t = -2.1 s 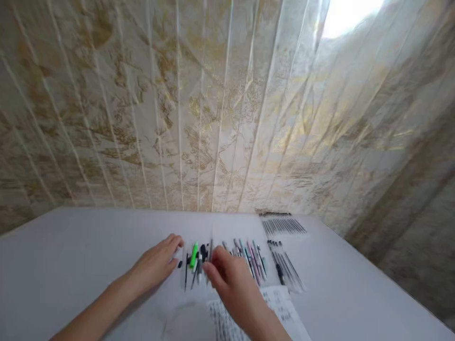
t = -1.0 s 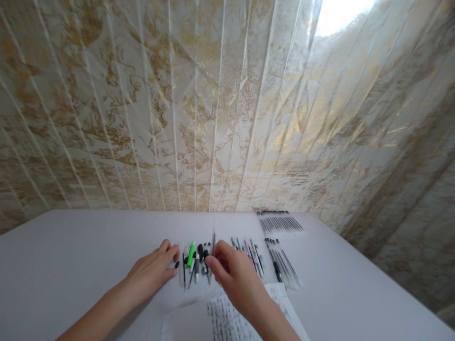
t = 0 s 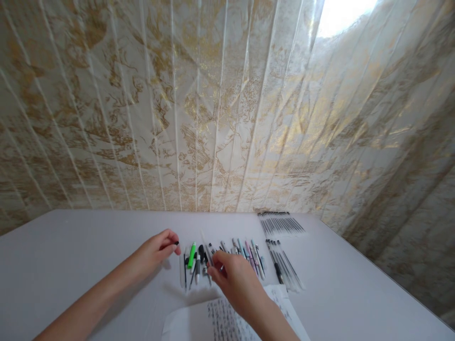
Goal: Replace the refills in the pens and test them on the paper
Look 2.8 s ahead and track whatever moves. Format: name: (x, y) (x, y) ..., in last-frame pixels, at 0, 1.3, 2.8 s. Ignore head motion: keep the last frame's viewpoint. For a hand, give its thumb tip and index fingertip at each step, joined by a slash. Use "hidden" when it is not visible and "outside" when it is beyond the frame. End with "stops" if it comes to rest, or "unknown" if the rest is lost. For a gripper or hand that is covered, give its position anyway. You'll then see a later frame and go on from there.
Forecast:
small black end cap: (176, 243) (183, 242) (185, 238)
left hand: (177, 245)/(177, 246) (182, 242)/(185, 245) (185, 239)/(186, 238)
right hand: (214, 270)/(213, 276) (216, 264)/(212, 262) (220, 251)/(219, 264)

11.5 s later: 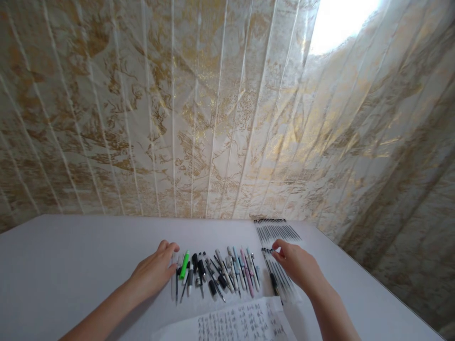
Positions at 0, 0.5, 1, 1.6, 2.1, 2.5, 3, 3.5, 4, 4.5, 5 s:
clear pen barrel: (173, 278) (168, 270) (183, 255) (216, 244) (207, 271) (190, 275) (188, 279) (187, 281) (195, 266) (211, 252) (206, 257)
thin black ink refill: (177, 284) (177, 284) (177, 284) (177, 284) (151, 283) (152, 251) (155, 256) (154, 254) (195, 261) (212, 251) (208, 257)
left hand: (173, 263)/(178, 255) (164, 263)/(165, 263) (188, 246)/(187, 238) (163, 269)/(175, 266) (133, 279)/(137, 284) (138, 242)/(139, 244) (142, 243)/(142, 244) (140, 240)/(140, 243) (172, 235)/(184, 230) (166, 281)/(182, 267) (171, 273)/(176, 275)
right hand: (277, 252)/(275, 252) (255, 261)/(251, 260) (200, 279)/(199, 288) (213, 254)/(221, 265) (212, 278)/(220, 287) (209, 295)/(202, 295) (207, 298)/(201, 296) (206, 298)/(200, 297) (203, 281)/(201, 288) (214, 266)/(211, 269) (213, 272)/(209, 277)

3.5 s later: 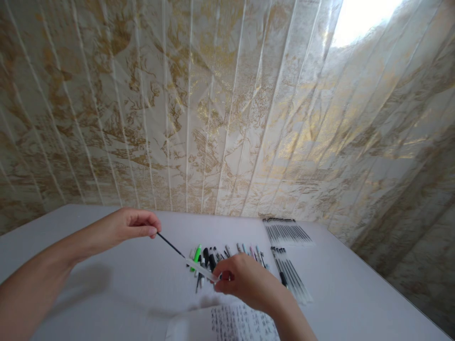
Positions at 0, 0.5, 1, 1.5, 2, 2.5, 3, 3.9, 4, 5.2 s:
clear pen barrel: (203, 272) (212, 259) (227, 245) (223, 251) (222, 252) (211, 255) stops
thin black ink refill: (171, 245) (209, 254) (225, 246) (221, 251) (220, 252) (210, 255) stops
small black end cap: (188, 265) (188, 265) (188, 265) (190, 263) (190, 245) (191, 221) (194, 222) (192, 223) (193, 223) (196, 224)
left hand: (159, 231)/(157, 234) (188, 228)/(197, 224) (180, 271)/(195, 259) (184, 264)/(189, 266) (184, 267)/(186, 270) (189, 221)/(192, 224) (193, 223)/(196, 225) (193, 224)/(193, 228) (193, 224)/(194, 226) (191, 223)/(198, 225)
right hand: (220, 290)/(214, 289) (217, 274)/(215, 280) (228, 260)/(224, 263) (226, 265)/(223, 270) (226, 266)/(224, 273) (214, 268)/(214, 272) (209, 269)/(209, 272) (208, 264)/(209, 268) (210, 260)/(210, 272) (209, 263)/(206, 270)

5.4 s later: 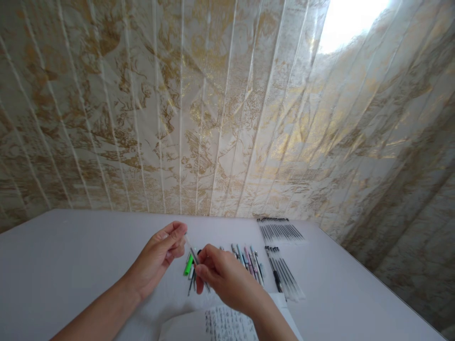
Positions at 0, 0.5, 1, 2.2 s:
clear pen barrel: (197, 260) (197, 261) (198, 260) (194, 275)
thin black ink refill: (197, 260) (197, 261) (198, 260) (195, 278)
left hand: (184, 226)/(185, 234) (186, 226)/(188, 231) (186, 225)/(192, 227) (184, 227)/(189, 232)
right hand: (200, 268)/(198, 272) (200, 270)/(197, 274) (201, 268)/(199, 273) (192, 276)/(191, 285)

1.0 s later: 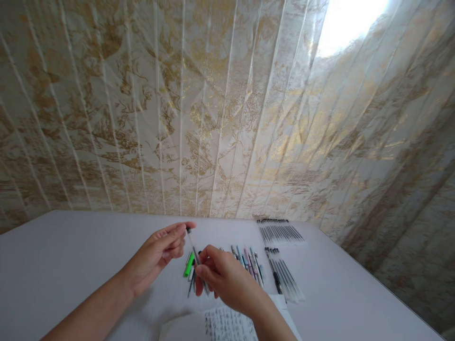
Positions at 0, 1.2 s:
clear pen barrel: (198, 261) (195, 276)
thin black ink refill: (198, 261) (195, 279)
right hand: (201, 269)/(199, 274) (192, 277)/(191, 287)

